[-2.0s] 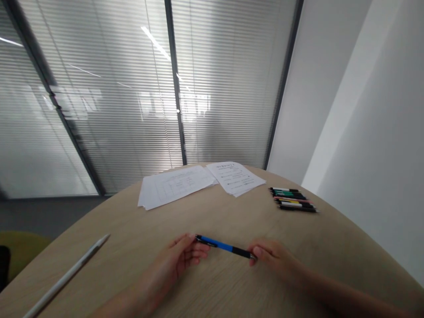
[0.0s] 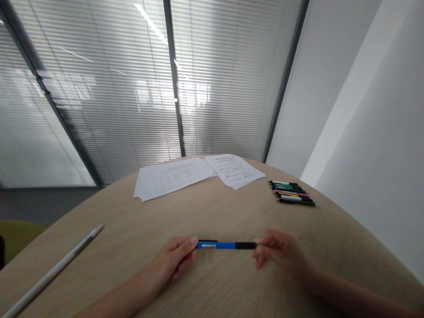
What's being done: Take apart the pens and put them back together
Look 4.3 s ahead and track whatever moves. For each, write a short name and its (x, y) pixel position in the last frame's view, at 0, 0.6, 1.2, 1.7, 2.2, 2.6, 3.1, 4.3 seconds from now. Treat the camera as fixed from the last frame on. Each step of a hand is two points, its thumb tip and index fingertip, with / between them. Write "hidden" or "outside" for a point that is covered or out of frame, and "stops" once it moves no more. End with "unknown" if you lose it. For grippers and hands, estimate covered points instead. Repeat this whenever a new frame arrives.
blue pen barrel: (225, 246) (226, 239) (225, 242) (228, 238) (228, 236) (226, 240) stops
black rubber pen grip: (245, 246) (246, 236) (245, 238) (247, 234) (248, 231) (245, 237) (245, 236) (244, 239)
silver pen tip cone: (257, 246) (256, 234) (255, 237) (257, 232) (258, 230) (256, 235) (256, 234) (254, 238)
left hand: (201, 238)/(193, 263) (204, 247)/(197, 269) (199, 235)/(196, 271) (205, 250)/(201, 247) (201, 245)/(205, 236) (203, 243)/(198, 267) (205, 248)/(197, 251) (206, 252)/(204, 253)
right hand: (255, 250)/(258, 248) (256, 228)/(257, 249) (254, 234)/(257, 251) (256, 229)/(258, 248) (256, 228)/(257, 245) (255, 232)/(259, 250) (255, 231)/(259, 250) (254, 236)/(260, 254)

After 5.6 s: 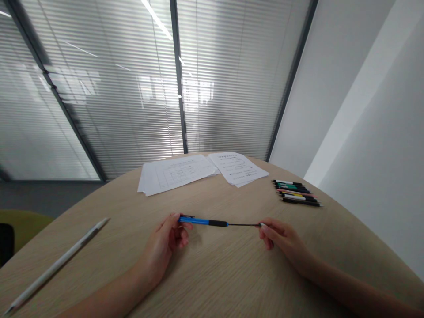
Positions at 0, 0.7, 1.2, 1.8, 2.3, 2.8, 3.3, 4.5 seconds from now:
blue pen barrel: (203, 222) (212, 247) (220, 263) (187, 215) (180, 222) (180, 222) (188, 261) (223, 273)
black rubber pen grip: (218, 223) (226, 256) (232, 281) (198, 226) (188, 234) (189, 235) (189, 287) (243, 272)
thin ink refill: (241, 224) (234, 234) (229, 248) (228, 250) (228, 249) (229, 249) (230, 238) (233, 232)
small white plastic pen insert: hidden hidden hidden hidden (195, 238) (204, 249) stops
silver pen tip cone: (260, 225) (255, 238) (248, 244) (248, 244) (248, 245) (249, 245) (251, 241) (252, 236)
left hand: (183, 216)/(185, 224) (197, 224)/(202, 232) (208, 234)/(207, 243) (178, 205)/(178, 204) (173, 206)/(178, 201) (170, 195)/(173, 198) (190, 218)/(195, 225) (199, 285)/(204, 280)
right hand: (260, 225)/(261, 237) (256, 241)/(248, 239) (253, 245)/(245, 243) (254, 245)/(246, 243) (254, 245)/(246, 243) (253, 246)/(247, 246) (256, 242)/(251, 244) (257, 238)/(253, 242)

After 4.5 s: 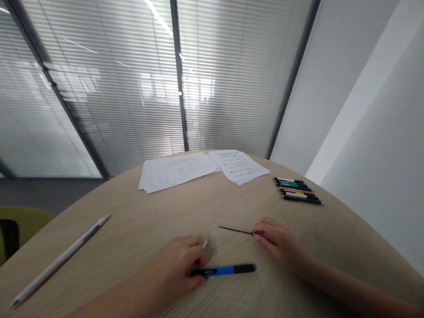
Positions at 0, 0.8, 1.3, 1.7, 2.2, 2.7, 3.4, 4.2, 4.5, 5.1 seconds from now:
thin ink refill: (233, 230) (230, 235) (228, 246) (219, 235) (211, 226) stops
silver pen tip cone: (253, 233) (253, 237) (252, 244) (253, 235) (253, 230) (251, 251) (245, 287) (246, 279) (248, 252) (254, 232)
small metal spring: hidden hidden hidden (247, 234) (247, 229) (243, 251) (237, 289) (234, 283) (221, 260) (197, 238)
left hand: (199, 281)/(204, 276) (203, 246)/(204, 242) (208, 246)/(205, 252) (199, 235)/(198, 242) (194, 229)/(193, 232) (211, 257)/(211, 254) (228, 291)/(232, 294) (223, 280)/(224, 289) (212, 259)/(213, 266) (189, 240)/(189, 243)
right hand: (258, 236)/(253, 239) (257, 239)/(251, 240) (255, 245)/(251, 246) (258, 237)/(253, 238) (258, 232)/(255, 235) (255, 253)/(251, 253) (248, 289)/(248, 288) (250, 278)/(249, 281) (251, 252)/(251, 255) (258, 232)/(256, 234)

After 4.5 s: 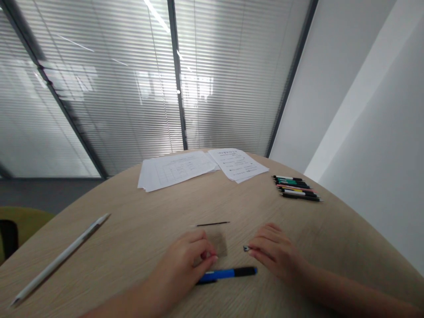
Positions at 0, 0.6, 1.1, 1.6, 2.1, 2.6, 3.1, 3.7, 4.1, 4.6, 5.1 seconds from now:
blue pen barrel: (224, 275) (224, 275) (224, 275) (224, 275) (224, 275) (224, 275) (224, 275) (224, 275) (224, 274) (227, 270) (233, 265)
black rubber pen grip: (244, 271) (244, 271) (244, 271) (244, 271) (244, 271) (244, 271) (244, 271) (244, 271) (244, 271) (249, 268) (256, 264)
silver pen tip cone: (246, 248) (253, 229) (260, 227) (258, 233) (257, 232) (257, 231) (257, 231) (253, 230) stops
small metal spring: (220, 257) (196, 236) (195, 236) (193, 236) (199, 232) (197, 227) (195, 222) stops
left hand: (211, 256)/(212, 263) (188, 238)/(188, 241) (182, 235)/(188, 240) (189, 232)/(193, 236) (193, 234)/(193, 237) (193, 228)/(193, 233) (188, 220)/(190, 221) (204, 297)/(206, 278) (204, 282)/(207, 280) (206, 271)/(206, 277) (212, 262)/(210, 266)
right hand: (250, 249)/(249, 252) (257, 229)/(255, 231) (265, 223)/(263, 229) (263, 230)/(259, 236) (260, 231)/(257, 234) (260, 231)/(256, 235) (260, 232)/(255, 235) (260, 231)/(253, 231) (261, 231)/(250, 225) (256, 270)/(248, 259) (259, 273)/(254, 268)

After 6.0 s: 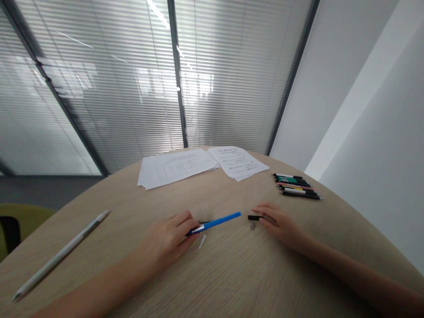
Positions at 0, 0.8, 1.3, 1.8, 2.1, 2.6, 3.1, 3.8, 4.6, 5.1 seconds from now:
blue pen barrel: (215, 223) (234, 258) (207, 238) (200, 226) (199, 217) (207, 206) (205, 206) (205, 217) (216, 226) (218, 229)
small white plastic pen insert: (202, 242) (202, 242) (202, 242) (202, 242) (202, 242) (202, 242) (202, 242) (209, 245) (234, 223) (234, 222)
left hand: (196, 232)/(199, 230) (205, 254)/(212, 254) (202, 234)/(199, 238) (192, 220)/(192, 221) (186, 210)/(181, 198) (192, 212)/(194, 210) (194, 216)/(197, 208) (201, 235)/(206, 228) (194, 233)/(212, 224) (198, 238)/(216, 228)
right hand: (262, 219)/(252, 213) (261, 263)/(254, 257) (255, 261)/(247, 253) (262, 236)/(252, 233) (263, 225)/(255, 224) (262, 231)/(252, 230) (230, 251)/(221, 252) (222, 241)/(223, 246) (248, 224)/(243, 227) (250, 224)/(243, 227)

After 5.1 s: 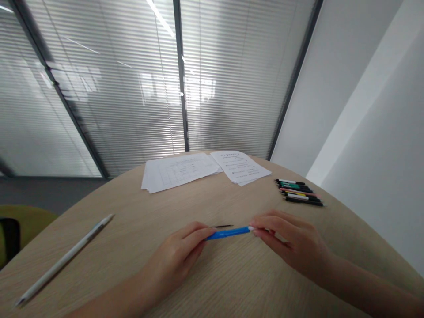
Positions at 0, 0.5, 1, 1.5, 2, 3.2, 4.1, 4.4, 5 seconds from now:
blue pen barrel: (223, 234) (224, 235) (219, 231) (190, 200) (203, 215) (221, 229) (225, 237) (224, 249) (186, 201)
black rubber pen grip: (260, 232) (260, 232) (260, 232) (260, 232) (260, 232) (253, 222) (249, 233) (241, 250) (185, 190)
left hand: (205, 244)/(223, 233) (205, 246)/(224, 236) (203, 245)/(215, 236) (192, 217)/(191, 210) (199, 231)/(201, 224) (199, 240)/(213, 232) (203, 248)/(220, 238) (205, 258)/(224, 252) (187, 214)/(187, 208)
right hand: (258, 230)/(250, 233) (258, 235)/(249, 232) (257, 226)/(246, 216) (243, 229)/(240, 232) (256, 216)/(253, 219) (261, 223)/(255, 224) (258, 231)/(253, 235) (246, 251)/(245, 255) (245, 225)/(243, 229)

